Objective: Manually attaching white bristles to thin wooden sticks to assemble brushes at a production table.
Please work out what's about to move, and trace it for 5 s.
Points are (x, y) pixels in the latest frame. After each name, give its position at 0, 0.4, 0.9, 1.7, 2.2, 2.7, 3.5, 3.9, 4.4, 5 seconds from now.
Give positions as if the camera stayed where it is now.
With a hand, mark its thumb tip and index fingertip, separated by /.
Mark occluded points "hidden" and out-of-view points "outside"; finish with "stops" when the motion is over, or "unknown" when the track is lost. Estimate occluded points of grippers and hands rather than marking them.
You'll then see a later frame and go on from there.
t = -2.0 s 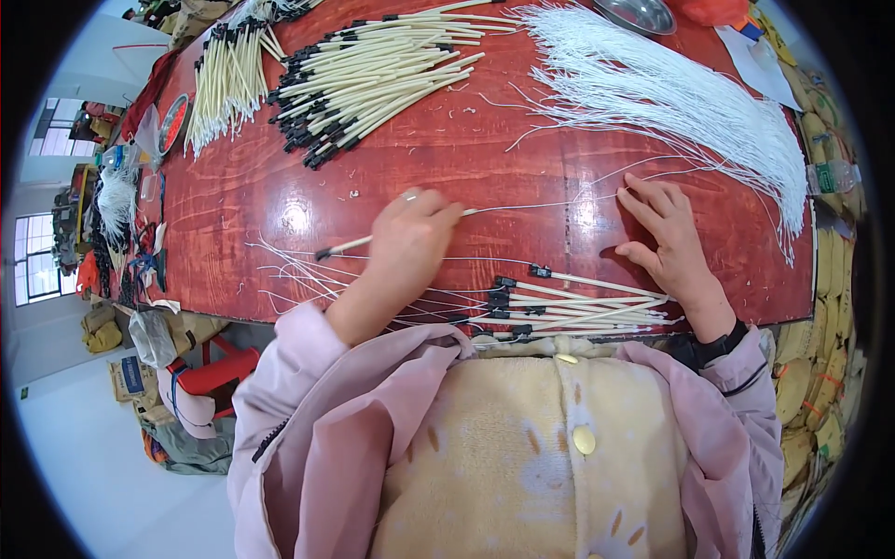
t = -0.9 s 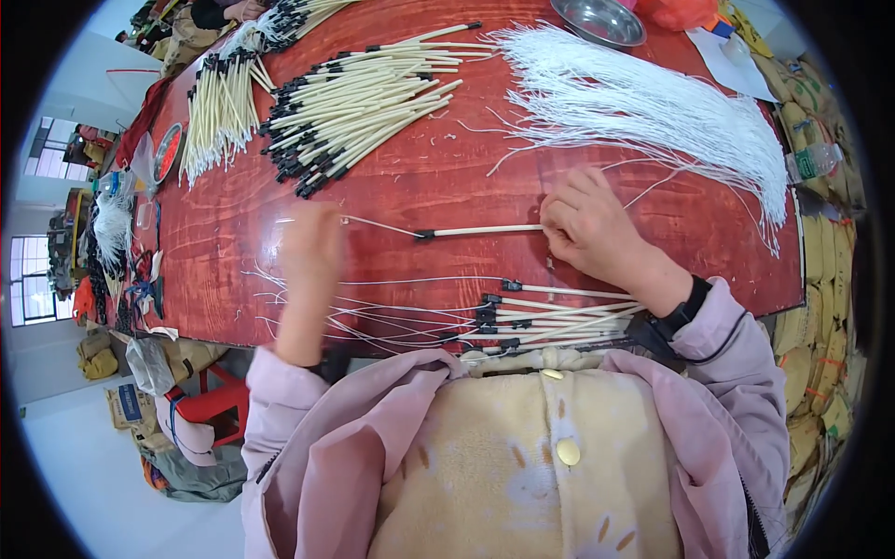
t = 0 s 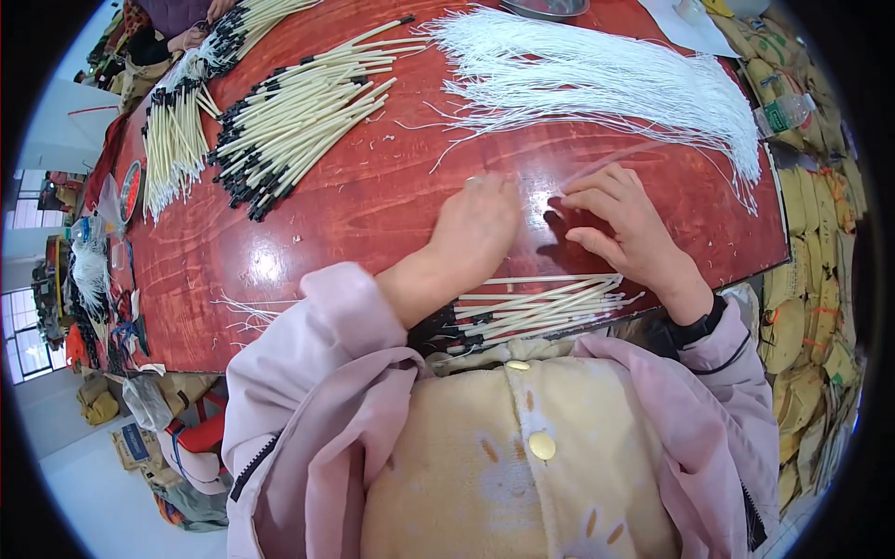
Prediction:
cream stick with black tip: hidden hidden hidden hidden hidden (253, 159) (315, 309) (325, 308) (376, 235) (365, 241)
thin white string: (430, 262) (393, 285) stops
thin white string: (608, 158) (515, 172) (488, 177) (477, 179) (489, 180) (488, 181) (491, 179) (495, 177) (472, 162) (480, 161)
left hand: (499, 218)/(494, 203) (387, 247)/(383, 244) (379, 244)/(377, 240) (380, 237)/(376, 227) (304, 131)/(299, 122) (314, 141)/(318, 131) (362, 269)/(363, 259) (368, 264)/(366, 253) (437, 205)/(438, 199) (422, 202)/(430, 186)
right hand: (572, 238)/(569, 200) (565, 218)/(556, 161) (560, 225)/(553, 163) (555, 237)/(545, 160) (550, 240)/(547, 160) (547, 235)/(546, 158) stops

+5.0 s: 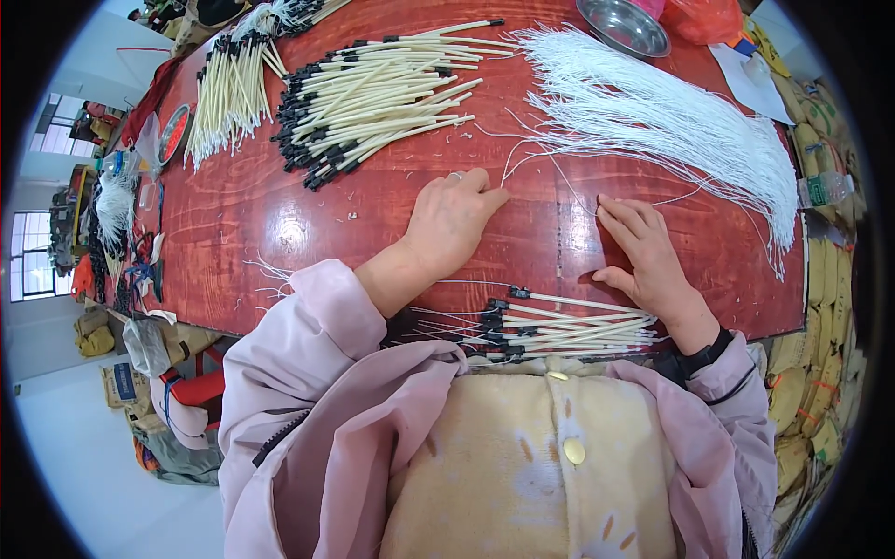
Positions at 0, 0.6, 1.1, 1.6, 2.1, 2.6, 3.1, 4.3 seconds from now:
cream stick with black tip: (420, 233) (408, 237) (410, 235) (408, 243) (430, 215) (511, 213) (507, 221) (616, 276)
thin white string: (571, 186) (567, 192) (572, 202) (587, 217) (592, 222) (612, 215) (579, 229) (427, 255)
left hand: (485, 206)/(496, 193) (469, 207)/(483, 188) (468, 216)/(494, 190) (473, 228)/(492, 210) (496, 217)/(496, 209) (561, 235)/(565, 209) (418, 213)/(412, 208) (179, 253)/(186, 242)
right hand: (594, 279)/(604, 210) (594, 277)/(604, 211) (594, 277)/(604, 213) (597, 279)/(602, 210) (602, 283)/(601, 212) (600, 267)/(611, 200) (594, 233)/(592, 225) (602, 285)/(605, 275)

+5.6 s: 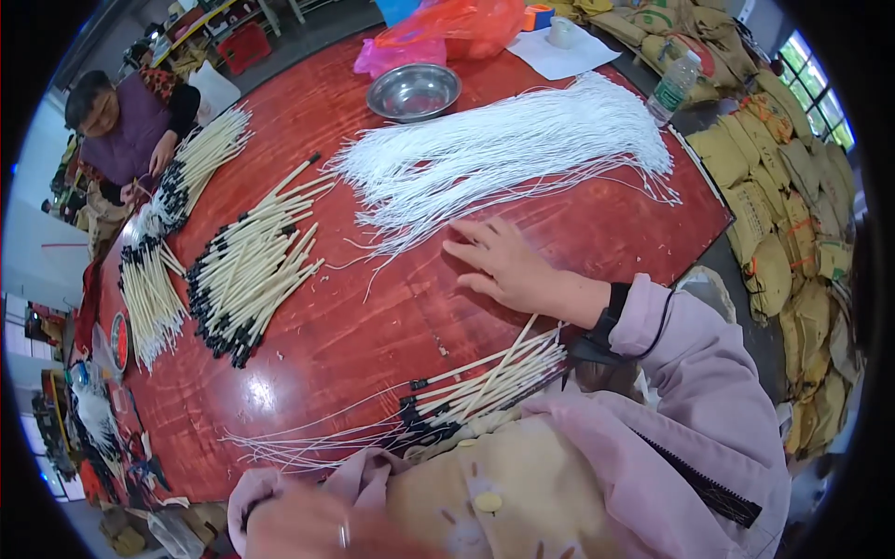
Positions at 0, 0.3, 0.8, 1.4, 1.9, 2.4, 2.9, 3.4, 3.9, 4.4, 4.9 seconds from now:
cream stick with black tip: hidden hidden hidden hidden hidden hidden hidden hidden (290, 349) (301, 393) (304, 388)
thin white string: hidden hidden hidden (515, 198) (507, 219) (489, 255) (469, 285) stops
left hand: outside/(429, 543) (412, 330)/(413, 309) (431, 265)/(421, 251) (408, 257)/(403, 251) (441, 324)/(440, 316) (404, 320)/(400, 319) (356, 337)/(350, 347) (325, 269)/(322, 262) (320, 321)/(320, 315) (328, 369)/(327, 363) (332, 365)/(331, 358)
right hand: (468, 284)/(450, 247) (453, 275)/(439, 236) (480, 293)/(467, 252) (485, 283)/(472, 241) (494, 283)/(479, 238) (495, 308)/(478, 259) (499, 318)/(484, 276) (499, 318)/(486, 274) (500, 312)/(485, 273) (498, 319)/(482, 275) (500, 324)/(484, 273)

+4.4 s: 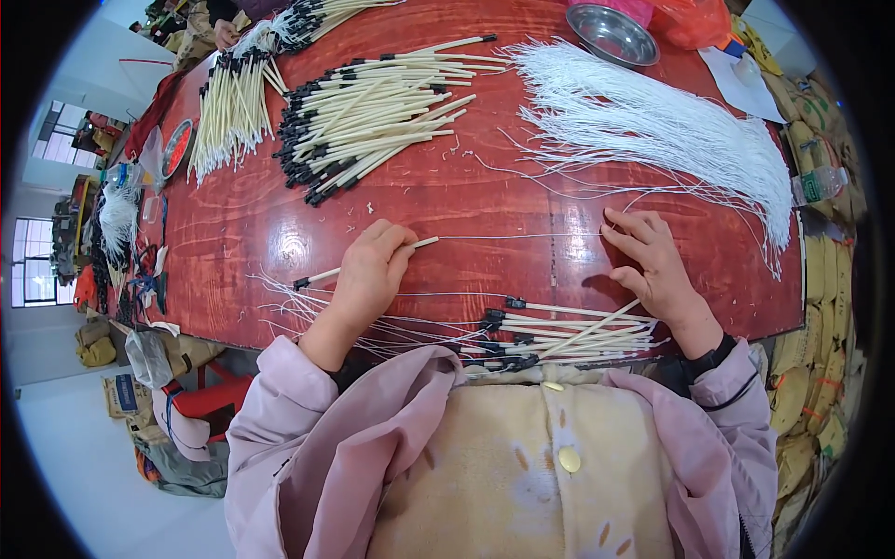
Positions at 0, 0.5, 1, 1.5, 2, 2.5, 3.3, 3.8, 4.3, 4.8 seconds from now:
cream stick with black tip: (585, 333) (585, 333) (585, 333) (585, 333) (585, 333) (585, 333) (585, 333) (585, 333) (585, 333) (607, 338)
cream stick with black tip: (366, 261) (372, 257) (502, 229) (507, 233) (494, 225) (491, 227) (502, 231) (543, 282) (595, 300) hidden
thin white string: (587, 233) (589, 232) (597, 205) (602, 201) (605, 211) (601, 213) (557, 236) (414, 281) hidden hidden
thin white string: hidden hidden hidden hidden hidden hidden hidden (591, 254) (625, 255) (612, 224)
left hand: (409, 247)/(410, 240) (416, 245)/(419, 236) (565, 254)/(568, 244) (546, 256)/(545, 242) (572, 240)/(577, 228) (560, 241)/(562, 230) (431, 239)/(422, 235) (228, 276)/(218, 275) (549, 343)/(559, 288) (537, 364)/(572, 328)
right hand: (607, 277)/(607, 228) (607, 284)/(609, 227) (577, 306)/(586, 225) (601, 257)/(591, 211) (607, 276)/(593, 237) (596, 287)/(587, 239) (563, 242)/(566, 235) (603, 282)/(611, 280) (640, 268)/(646, 248) (621, 231)/(627, 214)

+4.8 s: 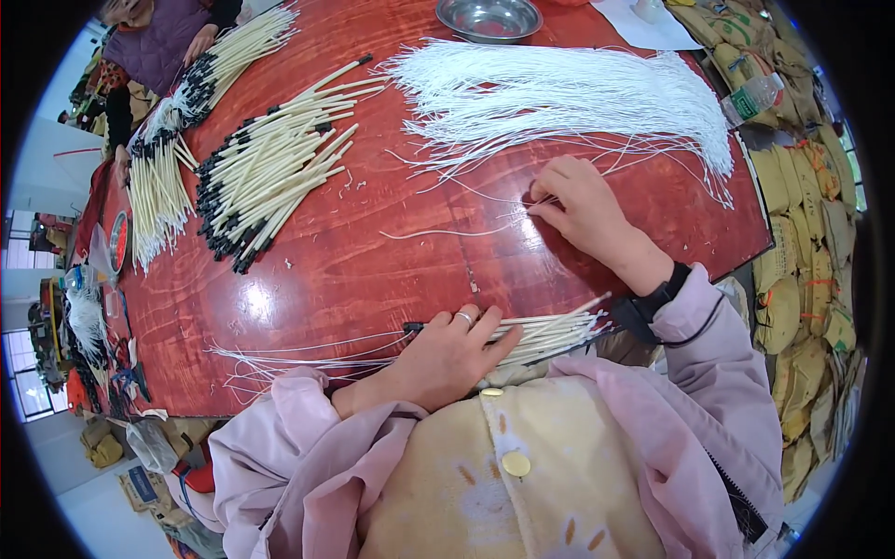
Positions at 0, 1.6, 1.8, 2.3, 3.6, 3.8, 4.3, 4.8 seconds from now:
cream stick with black tip: (551, 326) (532, 330) stops
cream stick with black tip: hidden hidden hidden hidden (277, 322) (287, 333) (292, 329) (364, 278)
thin white string: (529, 210) (523, 208) (503, 221) (495, 228) stops
bunch of strung black-tipped sticks: (520, 338) (496, 343) stops
left hand: (487, 369)/(511, 326) (397, 286)/(395, 282) (388, 286)/(387, 282) (358, 274)/(350, 270) (312, 296)/(316, 280) (320, 312)/(323, 299) (327, 304)/(329, 292) (410, 268)/(418, 255)
right hand: (540, 214)/(541, 196) (568, 212)/(560, 179) (520, 256)/(509, 206) (527, 285)/(519, 215) (529, 274)/(520, 214) (529, 276)/(522, 216) (525, 277)/(521, 216) (518, 293)/(510, 219)

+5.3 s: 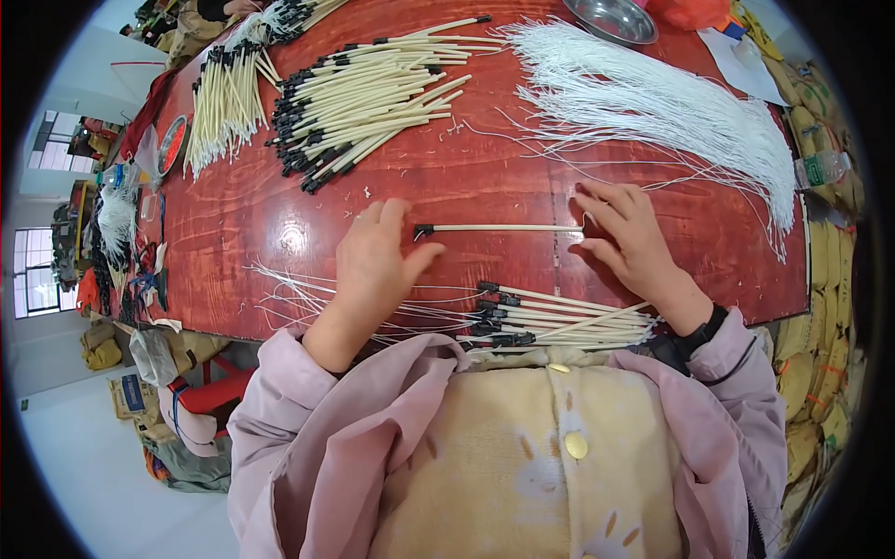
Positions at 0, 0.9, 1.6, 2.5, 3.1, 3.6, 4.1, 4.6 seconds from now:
cream stick with black tip: (499, 228) (508, 217) (506, 216) (508, 214) (554, 249) (588, 294) (588, 294) (576, 246)
thin white string: (585, 228) (573, 227) (572, 228) (571, 227) (441, 249) (441, 278) hidden hidden
thin white string: hidden hidden hidden hidden (677, 231) (677, 231) (642, 315) (621, 223)
left hand: (439, 238)/(419, 217) (437, 228)/(422, 221) (436, 222)/(424, 220) (440, 214)/(429, 216) (284, 262)/(278, 266) (396, 262)/(384, 228) (583, 228)/(582, 210) (496, 226)/(489, 217)
right hand: (587, 247)/(585, 197) (579, 232)/(589, 234) (578, 234)/(589, 235) (578, 233)/(589, 233) (615, 264)/(627, 264) (633, 295)/(650, 281) (643, 256)/(652, 244) (646, 240)/(641, 212)

